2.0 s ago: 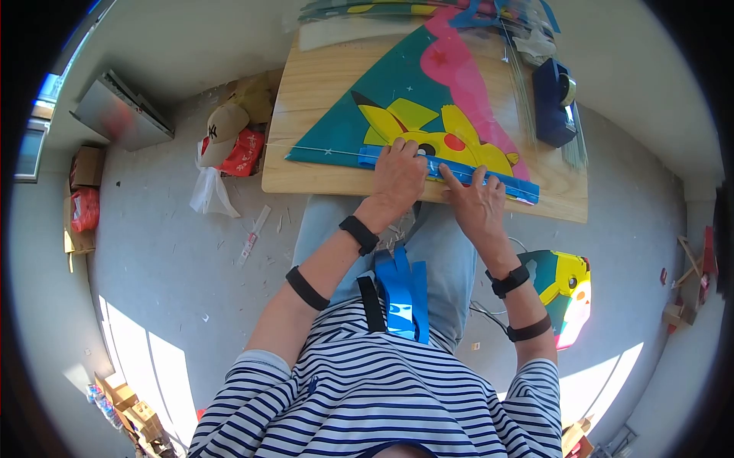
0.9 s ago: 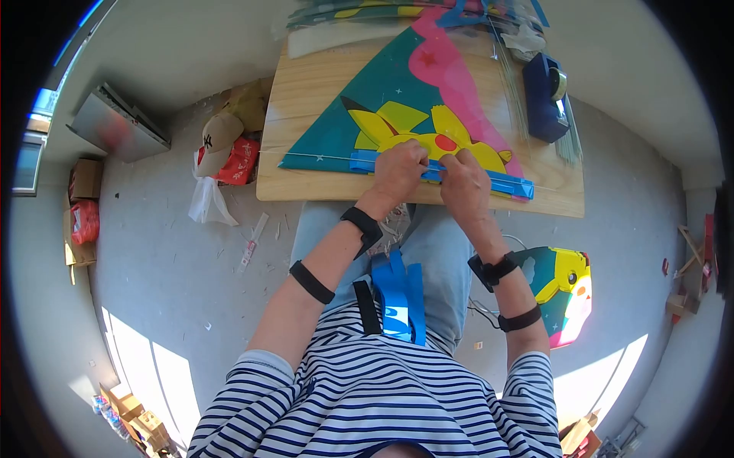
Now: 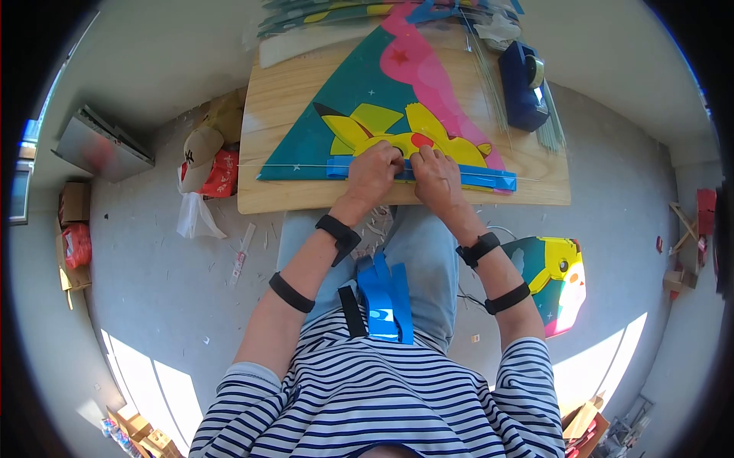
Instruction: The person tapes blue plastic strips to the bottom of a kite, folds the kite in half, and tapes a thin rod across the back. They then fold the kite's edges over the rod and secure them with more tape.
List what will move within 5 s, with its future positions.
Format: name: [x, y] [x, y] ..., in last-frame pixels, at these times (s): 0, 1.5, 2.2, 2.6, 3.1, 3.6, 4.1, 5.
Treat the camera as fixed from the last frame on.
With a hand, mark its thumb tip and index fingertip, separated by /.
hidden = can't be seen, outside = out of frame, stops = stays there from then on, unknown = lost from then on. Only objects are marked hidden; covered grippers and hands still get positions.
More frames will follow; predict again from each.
left hand: [398, 165]/[397, 163] [397, 168]/[396, 168] [401, 180]/[397, 175] [399, 179]/[396, 176] [402, 172]/[395, 172] [400, 186]/[399, 173] [396, 187]/[405, 173] [395, 181]/[405, 167]
right hand: [420, 171]/[416, 166] [499, 181]/[495, 174] [484, 192]/[491, 180] [482, 190]/[489, 179] [482, 184]/[486, 177] [488, 183]/[486, 181] stops

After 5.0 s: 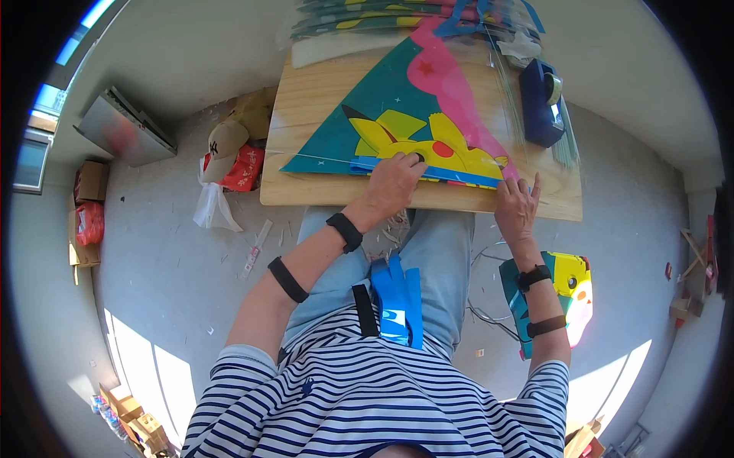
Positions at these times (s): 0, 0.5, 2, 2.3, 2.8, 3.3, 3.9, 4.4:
left hand: [415, 185]/[425, 172] [409, 164]/[416, 161] [414, 178]/[427, 162] [413, 179]/[426, 162] [408, 182]/[425, 161] [410, 183]/[425, 162] [412, 179]/[425, 162] [408, 185]/[426, 162]
right hand: [506, 192]/[503, 188] [513, 183]/[508, 170] [511, 170]/[513, 163] [522, 190]/[529, 178] [492, 195]/[513, 170] [528, 190]/[535, 176] [544, 190]/[543, 189] [530, 183]/[532, 180]

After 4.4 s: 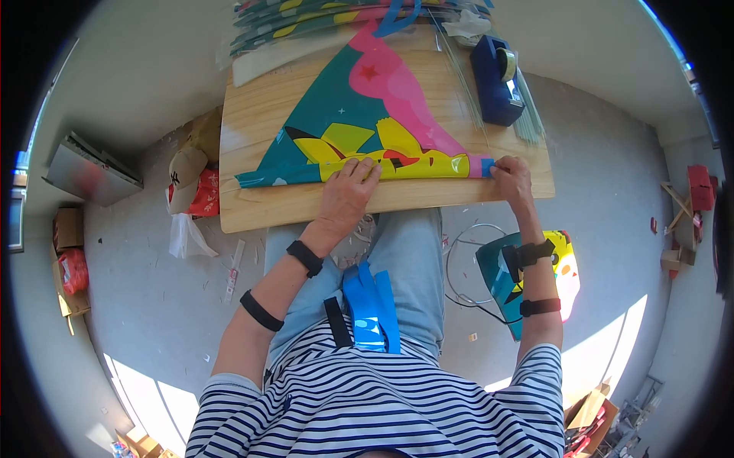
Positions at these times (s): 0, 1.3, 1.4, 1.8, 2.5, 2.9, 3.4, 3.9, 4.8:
teal and pink Pikachu kite with blue tails: [360, 128] [361, 132] [358, 132] [348, 132] [345, 127] [351, 119] [354, 119] [374, 142] [372, 142]
left hand: [363, 193]/[377, 166] [363, 188]/[373, 166] [362, 190]/[373, 166] [358, 197]/[360, 169] [291, 204]/[286, 175] [296, 112]/[291, 104] [304, 107]/[297, 103] [325, 153]/[325, 154] [326, 165]/[329, 161]
right hand: [493, 167]/[495, 164] [449, 183]/[474, 155] [439, 181]/[463, 149] [372, 205]/[381, 163] stops

